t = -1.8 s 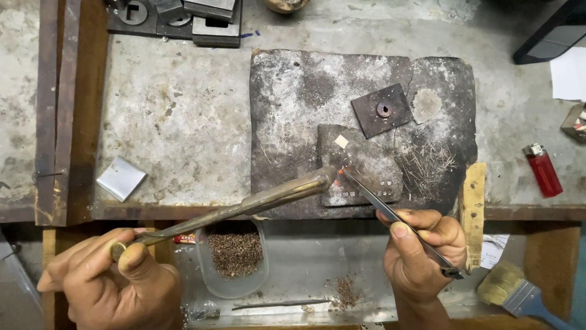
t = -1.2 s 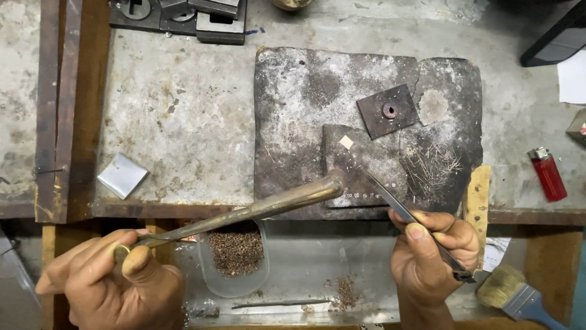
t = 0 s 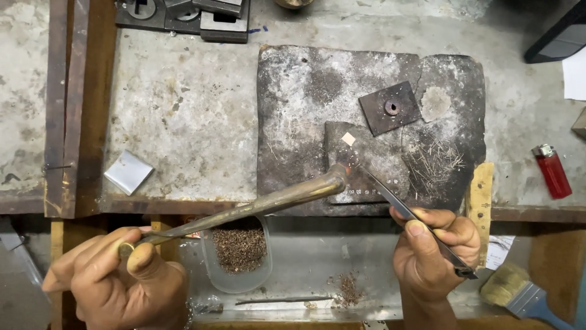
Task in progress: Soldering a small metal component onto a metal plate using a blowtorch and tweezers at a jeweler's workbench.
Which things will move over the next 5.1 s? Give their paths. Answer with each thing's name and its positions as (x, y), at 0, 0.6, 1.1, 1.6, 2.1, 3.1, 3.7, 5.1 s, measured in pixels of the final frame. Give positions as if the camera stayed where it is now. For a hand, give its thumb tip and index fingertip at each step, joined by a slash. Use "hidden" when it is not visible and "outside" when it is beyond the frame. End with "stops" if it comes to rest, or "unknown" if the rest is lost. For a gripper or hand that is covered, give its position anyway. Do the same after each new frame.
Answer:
left hand: (143, 241)/(129, 241) (134, 252)/(127, 240) (134, 252)/(130, 242) (133, 250)/(125, 247) (124, 246)/(118, 248) (129, 250)/(119, 250) (131, 249)/(121, 249) (132, 247)/(124, 245)

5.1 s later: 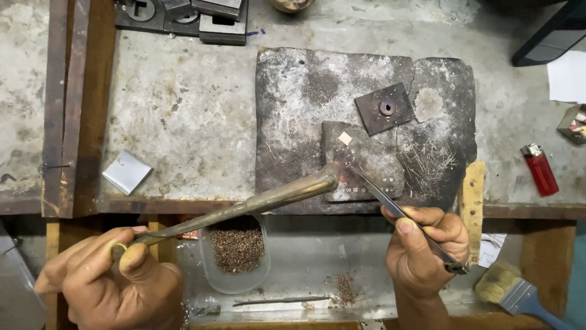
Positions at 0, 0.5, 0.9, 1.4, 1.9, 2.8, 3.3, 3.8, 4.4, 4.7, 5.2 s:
metal tweezers: (407, 219) (407, 220) (407, 220) (407, 219) (407, 219) (406, 219) (407, 220) (416, 220) stops
left hand: (134, 242)/(125, 241) (133, 243)/(122, 242) (141, 243)/(129, 239) (139, 243)/(132, 236) (139, 242)/(128, 239) (123, 250)/(118, 244) (141, 244)/(128, 241) (145, 241)/(129, 242) (136, 245)/(127, 241) stops
right hand: (405, 225)/(427, 234) (405, 225)/(428, 234) (405, 225)/(427, 234) (405, 225)/(427, 233) (405, 225)/(427, 234) (405, 226)/(426, 234) (405, 225)/(426, 234) (415, 225)/(439, 235) stops

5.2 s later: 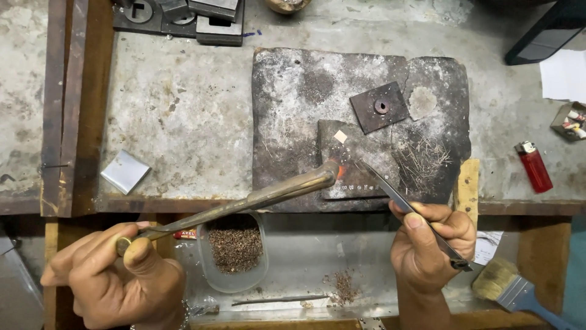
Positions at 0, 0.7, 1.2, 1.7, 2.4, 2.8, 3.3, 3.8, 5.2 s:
brass blowtorch: (244, 203) (245, 204) (245, 202) (245, 204) (233, 204) (76, 177) (60, 155) (33, 171) (91, 165)
metal tweezers: (414, 215) (402, 217) (399, 217) (398, 217) (406, 216) stops
left hand: (134, 240)/(129, 236) (134, 243)/(128, 236) (137, 241)/(130, 233) (136, 240)/(126, 236) (119, 244)/(114, 243) (48, 249)/(72, 250) (53, 227)/(72, 237) (43, 234)/(65, 225) (44, 243)/(55, 246)
right hand: (413, 219)/(436, 230) (400, 222)/(422, 231) (397, 222)/(419, 229) (398, 223)/(420, 231) stops

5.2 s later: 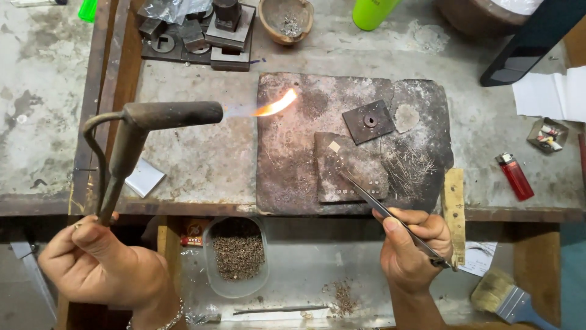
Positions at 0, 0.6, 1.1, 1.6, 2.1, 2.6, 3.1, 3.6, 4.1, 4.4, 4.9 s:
brass blowtorch: (122, 165) (70, 168) (79, 168) (129, 146) (166, 143) (156, 142) (157, 142) (158, 144) (158, 143) (160, 146) (165, 147)
left hand: (81, 227)/(85, 235) (75, 221)/(82, 234) (87, 221)/(85, 220) (98, 211)/(105, 220) (117, 207)/(112, 218) (109, 210)/(106, 220) (108, 208)/(105, 219) (107, 209)/(105, 220) (106, 210)/(104, 221) (107, 210)/(105, 220) (109, 210)/(110, 222)

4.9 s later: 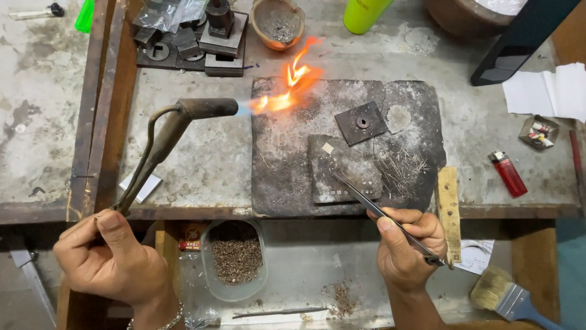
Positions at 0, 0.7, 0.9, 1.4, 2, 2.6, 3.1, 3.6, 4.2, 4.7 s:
brass blowtorch: (160, 152) (150, 152) (149, 154) (167, 153) (160, 153) (110, 153) (89, 158) (168, 173) (200, 200) (193, 195)
left hand: (105, 214)/(107, 227) (97, 216)/(100, 230) (95, 216)/(99, 232) (109, 214)/(108, 227) (103, 215)/(105, 228) (80, 226)/(85, 239) (70, 229)/(77, 239) (93, 234)/(96, 234) (97, 251)/(103, 248) (82, 246)/(91, 265)

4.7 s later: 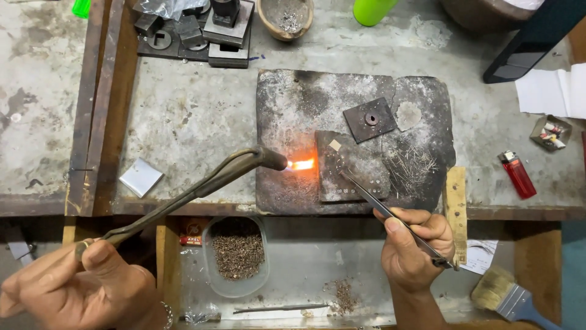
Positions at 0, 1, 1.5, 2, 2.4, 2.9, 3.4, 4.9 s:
brass blowtorch: (197, 192) (215, 197) (223, 197) (230, 195) (244, 197) (257, 194) (258, 193) (250, 212)
left hand: (81, 245)/(91, 263) (104, 225)/(109, 287) (106, 231)/(125, 264) (114, 233)/(123, 290) (139, 234)/(143, 248) (156, 228)/(154, 237) (160, 227)/(154, 234) (129, 272)/(115, 261)

